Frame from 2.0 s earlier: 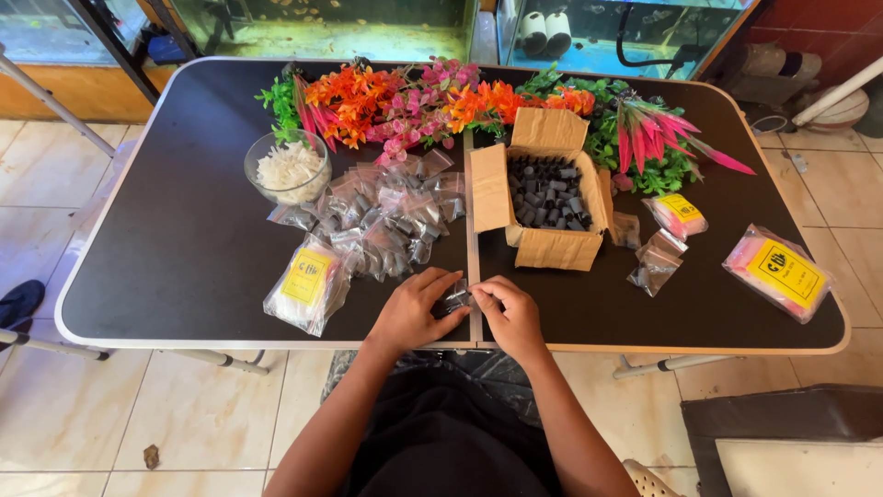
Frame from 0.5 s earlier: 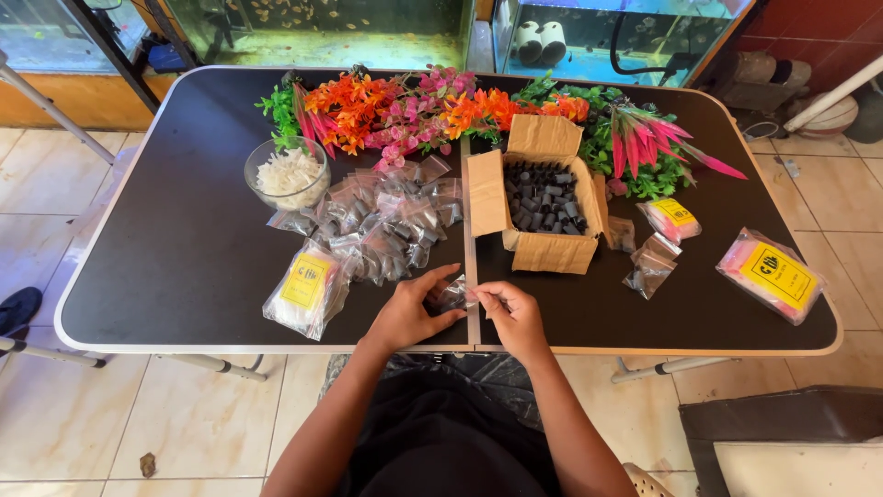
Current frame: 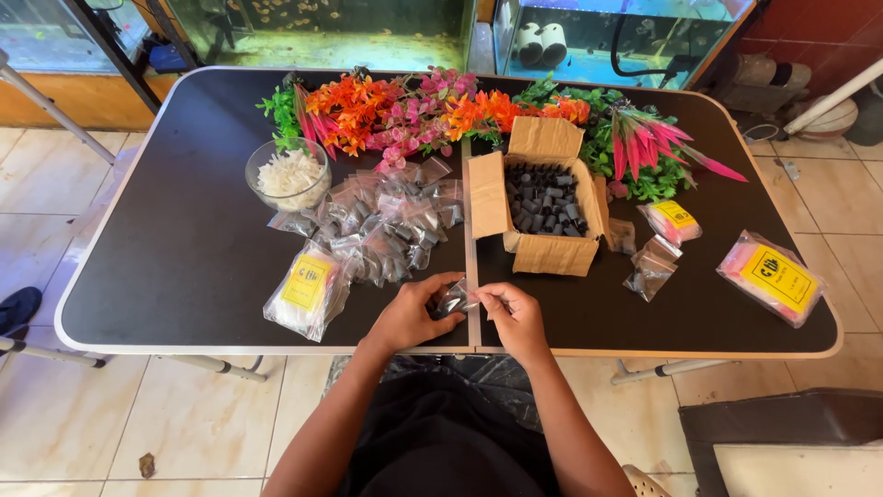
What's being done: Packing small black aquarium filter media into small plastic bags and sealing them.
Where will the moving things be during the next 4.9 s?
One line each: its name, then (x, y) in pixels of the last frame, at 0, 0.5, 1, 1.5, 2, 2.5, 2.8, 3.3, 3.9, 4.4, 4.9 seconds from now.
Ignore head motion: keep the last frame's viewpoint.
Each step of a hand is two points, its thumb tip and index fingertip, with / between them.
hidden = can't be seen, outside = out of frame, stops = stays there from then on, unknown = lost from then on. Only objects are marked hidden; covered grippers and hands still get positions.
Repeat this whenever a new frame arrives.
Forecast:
small clear zip bag with black filter media: (454, 298) (457, 297) (454, 304) (452, 307) (453, 308) (453, 303) (454, 307) (456, 303) (469, 292) (510, 288) (626, 260)
left hand: (455, 322)/(461, 276) (452, 320)/(463, 276) (472, 330)/(473, 294) (460, 307)/(461, 303) (464, 310)/(460, 305) (455, 293)/(458, 301) (461, 299)/(466, 301) (459, 297)/(461, 294) (442, 282)/(444, 286) (443, 284)/(443, 290) (443, 287)/(441, 293)
right hand: (483, 293)/(475, 291) (491, 291)/(484, 290) (481, 294)/(474, 291) (461, 310)/(463, 299) (463, 312)/(464, 304) (466, 308)/(467, 304) (461, 305)/(463, 304) (468, 298)/(463, 302) (488, 289)/(482, 290) (537, 282)/(529, 280) (646, 259)/(647, 257)

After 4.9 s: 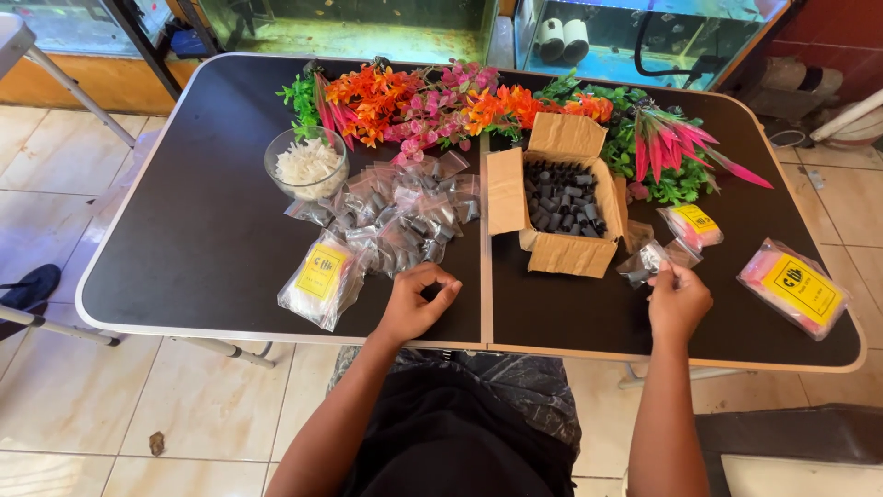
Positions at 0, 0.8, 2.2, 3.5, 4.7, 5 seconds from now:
pack of clear zip bags with yellow label: (323, 277) (323, 277) (305, 263) (488, 254) (480, 240) (479, 246)
left hand: (458, 283)/(456, 289) (461, 288)/(459, 294) (327, 289)/(308, 279) (481, 272)/(476, 271) (478, 262)/(477, 261) (488, 291)/(490, 287)
right hand: (665, 263)/(666, 261) (518, 287)/(523, 286) (521, 287)/(529, 285) (508, 292)/(517, 264) (514, 265)/(511, 253) (511, 280)/(523, 246)

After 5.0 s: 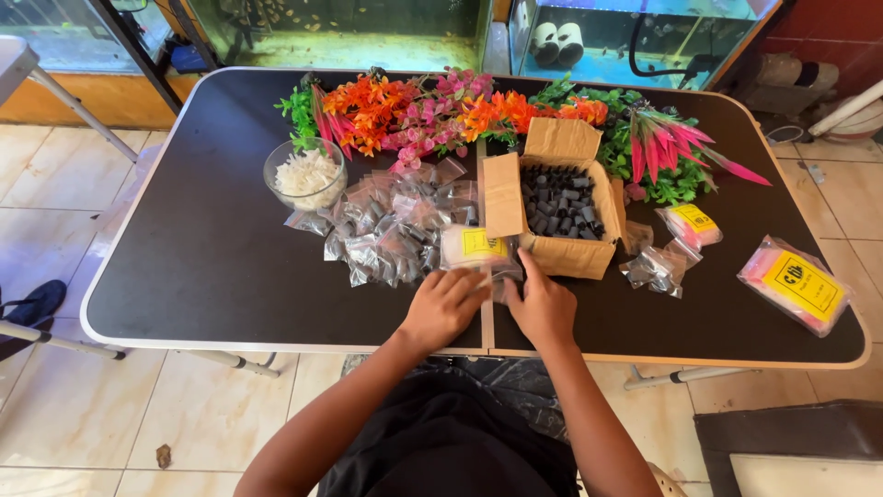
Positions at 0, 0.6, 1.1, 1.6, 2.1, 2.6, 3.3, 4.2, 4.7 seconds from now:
small clear zip bag: (499, 286) (485, 302) (484, 308) (483, 324) (485, 315) (483, 306) (488, 322) (481, 313) (479, 309)
left hand: (487, 295)/(489, 291) (477, 297)/(475, 295) (485, 318)/(470, 320) (495, 342)/(475, 322) (489, 331)/(481, 330) (478, 319)/(474, 323) (497, 339)/(497, 306) (473, 311)/(468, 272) (468, 302)/(464, 274)
right hand: (510, 284)/(520, 249) (488, 307)/(487, 299) (489, 301)/(490, 299) (474, 319)/(486, 319) (475, 326)/(491, 328) (477, 323)/(495, 331) (488, 324)/(490, 322) (494, 312)/(491, 303) (495, 310)/(493, 303)

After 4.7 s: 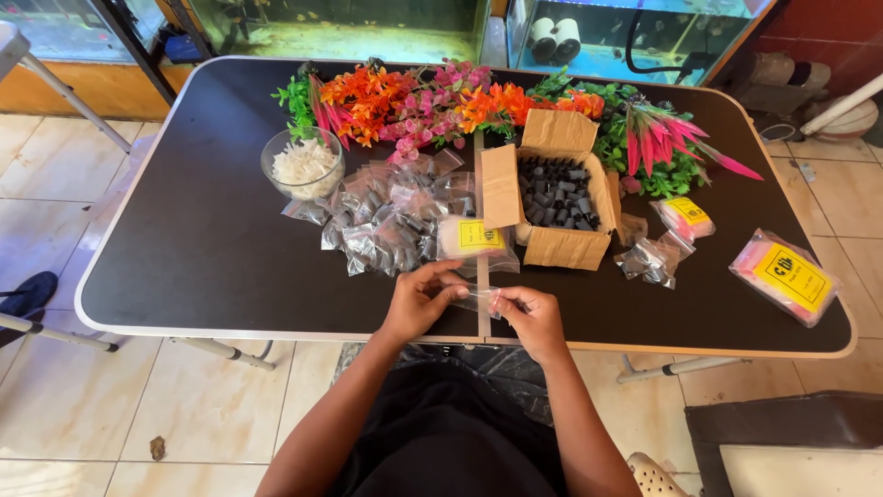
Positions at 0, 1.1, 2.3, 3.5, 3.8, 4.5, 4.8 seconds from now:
left hand: (467, 291)/(463, 263) (467, 291)/(464, 262) (489, 332)/(488, 295) (487, 325)/(484, 289) stops
right hand: (493, 299)/(491, 292) (497, 295)/(496, 289) (481, 306)/(480, 308) (572, 223)/(579, 210) (580, 215)/(583, 205) (570, 211)/(570, 211) (587, 205)/(591, 207)

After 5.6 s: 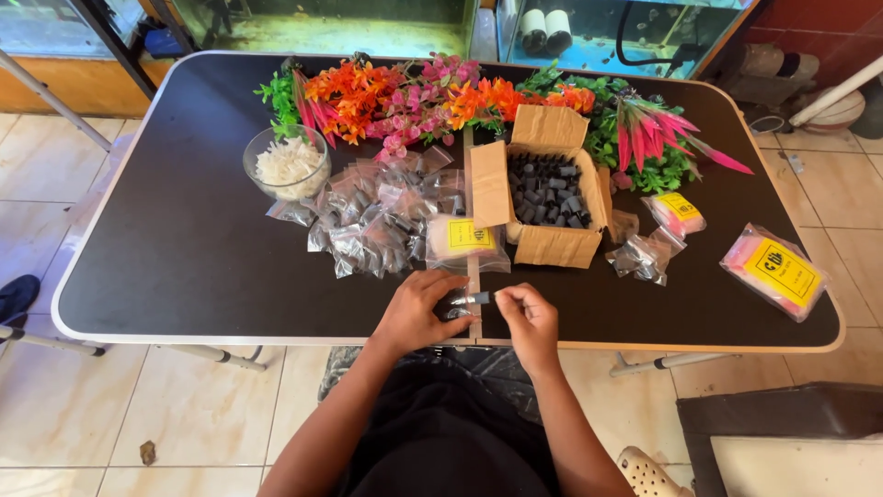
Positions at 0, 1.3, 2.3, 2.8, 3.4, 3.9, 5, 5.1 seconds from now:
small black filter media piece: (480, 298) (454, 301) (448, 301) hidden hidden hidden (458, 311) (459, 309)
left hand: (474, 318)/(468, 281) (466, 326)/(471, 266) (464, 322)/(470, 267) (465, 298)/(465, 298) stops
right hand: (497, 294)/(495, 295) (481, 285)/(485, 274) (478, 289)/(485, 269) (471, 299)/(478, 278) (468, 298)/(469, 294) (467, 304)/(468, 302) (476, 295)/(474, 296) (477, 294)/(475, 297)

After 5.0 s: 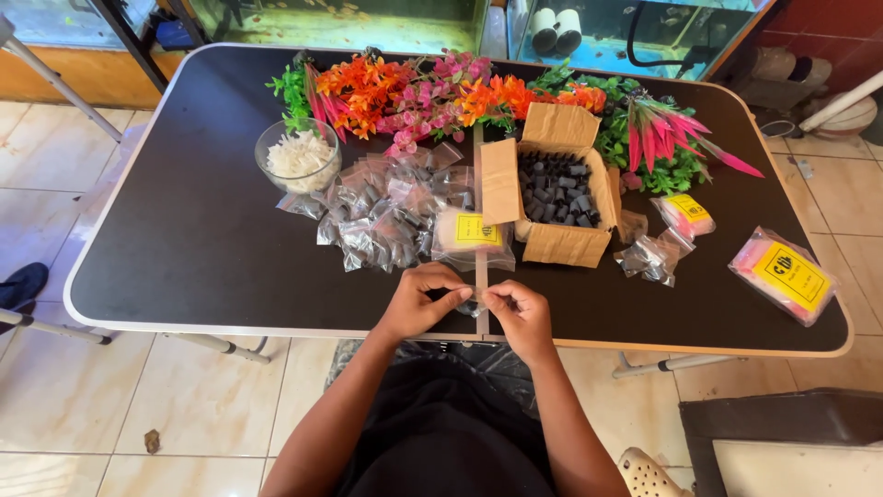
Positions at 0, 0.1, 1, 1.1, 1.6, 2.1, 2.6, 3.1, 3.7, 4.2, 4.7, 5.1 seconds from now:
small clear zip bag: (472, 302) (471, 301) (472, 299) (472, 300) (475, 302) (471, 293) (469, 290) (467, 285) (466, 298) (464, 312) (467, 307) (466, 302)
right hand: (484, 292)/(482, 294) (485, 291)/(483, 294) (484, 294)/(480, 295) (485, 294)/(481, 294) (485, 296)/(482, 294) (480, 296)/(478, 293) (470, 305)/(473, 297) (472, 304)/(475, 301) (479, 302)/(479, 303) (479, 297)/(476, 302) (487, 293)/(483, 299) (473, 301)/(474, 296)

